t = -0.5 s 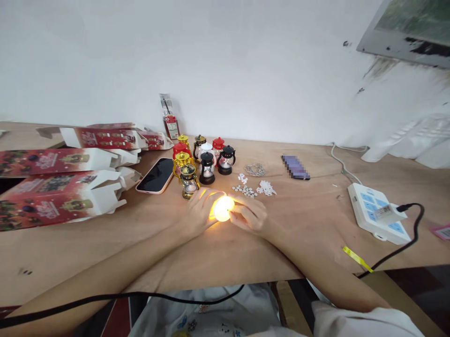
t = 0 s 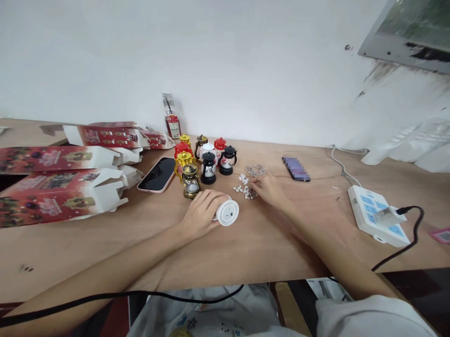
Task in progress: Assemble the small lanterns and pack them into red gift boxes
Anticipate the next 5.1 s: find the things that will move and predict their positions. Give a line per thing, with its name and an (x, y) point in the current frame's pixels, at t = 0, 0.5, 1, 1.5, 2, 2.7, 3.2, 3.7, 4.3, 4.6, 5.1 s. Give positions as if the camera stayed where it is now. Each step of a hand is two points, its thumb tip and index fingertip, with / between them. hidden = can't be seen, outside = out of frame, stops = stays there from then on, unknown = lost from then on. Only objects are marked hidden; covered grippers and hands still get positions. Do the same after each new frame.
metal wire handle: hidden hidden hidden hidden hidden hidden hidden hidden hidden (273, 175) (263, 175)
right hand: (251, 182)/(251, 185) (244, 182)/(245, 185) (233, 218)/(232, 220) (231, 217)/(227, 221) (232, 217)/(228, 221) (233, 218)/(230, 217) (258, 181)/(255, 177) (258, 181)/(257, 175) (265, 174)/(263, 176) (276, 169)/(275, 169) (262, 170)/(265, 175)

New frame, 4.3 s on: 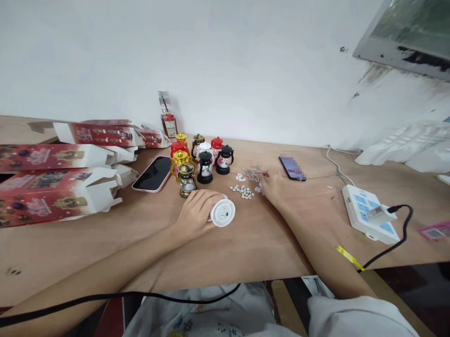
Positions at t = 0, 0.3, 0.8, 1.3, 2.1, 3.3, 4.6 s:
white lantern: (222, 212) (222, 212) (220, 208) (216, 212) (222, 195) stops
metal wire handle: hidden (270, 174) (259, 174) (251, 178) (247, 184) stops
left hand: (225, 214)/(225, 200) (225, 214)/(226, 198) (223, 213)/(224, 197) (226, 220)/(222, 201) (212, 191)/(213, 189) (213, 192)/(214, 190) (218, 195)/(216, 192)
right hand: (262, 174)/(260, 176) (273, 169)/(272, 169) (259, 170)/(261, 175) (251, 175)/(249, 182) (250, 177)/(248, 184) (248, 178)/(246, 184) (245, 180)/(244, 187)

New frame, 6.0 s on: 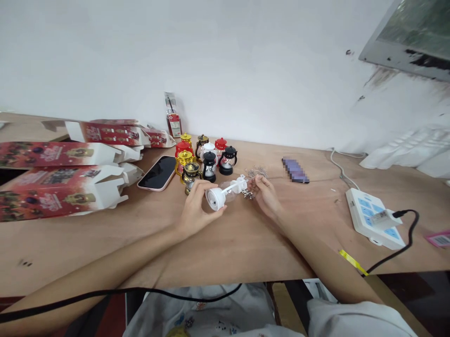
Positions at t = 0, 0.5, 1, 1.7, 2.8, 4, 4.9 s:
white lantern: (225, 193) (231, 197) (227, 193) (230, 193) (236, 191) (239, 188) (239, 188)
red gift box: (56, 154) (56, 154) (56, 154) (56, 154) (56, 154) (194, 214) (193, 213)
left hand: (223, 204)/(217, 188) (226, 210)/(222, 197) (224, 206)/(217, 203) (227, 206)/(224, 191) (113, 199)/(100, 155) (206, 233)/(222, 227) (218, 227)/(217, 213)
right hand: (256, 176)/(255, 182) (263, 176)/(260, 182) (230, 212)/(220, 212) (229, 214)/(251, 185) (234, 198)/(248, 175) (230, 216)/(226, 224) (225, 214)/(225, 203)

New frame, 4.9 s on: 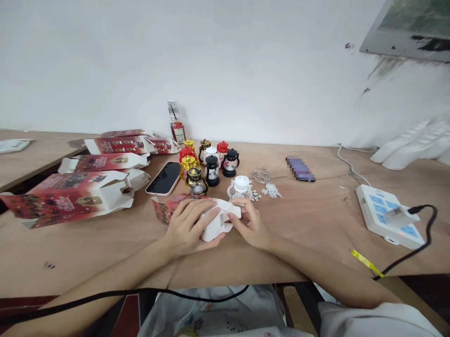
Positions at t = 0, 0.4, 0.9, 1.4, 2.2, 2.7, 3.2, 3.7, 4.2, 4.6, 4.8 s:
white lantern: (240, 189) (240, 189) (240, 189) (240, 189) (240, 189) (240, 189) (240, 189) (240, 189) (262, 176) (227, 184) (227, 175)
red gift box: (195, 215) (195, 216) (195, 215) (193, 214) (197, 213) (199, 214) (204, 207) (210, 200) (222, 206) (214, 215) (218, 211)
left hand: (222, 229)/(220, 214) (217, 229)/(221, 215) (218, 226)/(221, 218) (213, 222)/(214, 219) (219, 227)/(222, 211) (222, 229)/(220, 214) unknown
right hand: (229, 216)/(229, 205) (240, 211)/(230, 213) (234, 216)/(232, 208) (232, 218)/(222, 210) (226, 225)/(231, 216) (222, 228)/(227, 214) unknown

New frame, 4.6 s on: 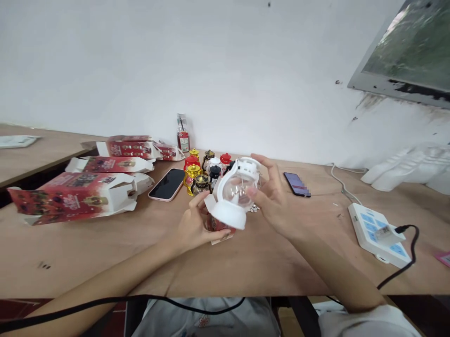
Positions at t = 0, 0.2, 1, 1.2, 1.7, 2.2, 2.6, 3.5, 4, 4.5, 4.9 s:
white lantern: (235, 193) (234, 185) (226, 206) (227, 208) hidden hidden hidden hidden hidden hidden hidden
red gift box: (219, 222) (223, 218) (225, 213) (226, 212) (226, 214) (231, 214) (215, 107) (203, 141) stops
bronze lantern: (200, 184) (200, 184) (200, 184) (200, 184) (200, 184) (200, 184) (200, 184) (200, 184) (204, 197) (209, 193) (215, 193)
left hand: (227, 231)/(207, 193) (226, 229)/(206, 193) (224, 228)/(216, 196) (223, 229)/(224, 204) (225, 228)/(223, 203) (229, 234)/(214, 192) (230, 236)/(234, 218) (230, 239)/(235, 223) (223, 222)/(230, 210) (223, 209)/(214, 199) (220, 204)/(214, 189)
right hand: (246, 183)/(251, 155) (237, 182)/(250, 151) (229, 201)/(224, 206) (248, 185)/(241, 174) (232, 206)/(217, 188) (234, 225)/(222, 199) (219, 124)/(227, 95) (188, 152)/(186, 149) (219, 211)/(213, 214) (239, 212)/(235, 205) (247, 206)/(242, 202)

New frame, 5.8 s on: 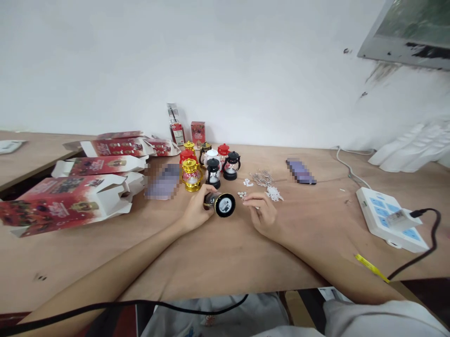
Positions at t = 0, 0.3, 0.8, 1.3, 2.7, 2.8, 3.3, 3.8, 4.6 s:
silver button battery: (244, 203) (231, 213) (235, 212) (233, 210) hidden hidden hidden hidden hidden
silver button battery: hidden hidden hidden hidden hidden hidden hidden (243, 197) (235, 206)
right hand: (250, 205)/(241, 207) (236, 217)/(234, 218) (239, 216)/(237, 218) (235, 213)/(236, 211) (246, 199)/(244, 193) (248, 195)/(246, 190) (247, 198)/(242, 199) (246, 198)/(246, 198) (242, 207)/(238, 206)

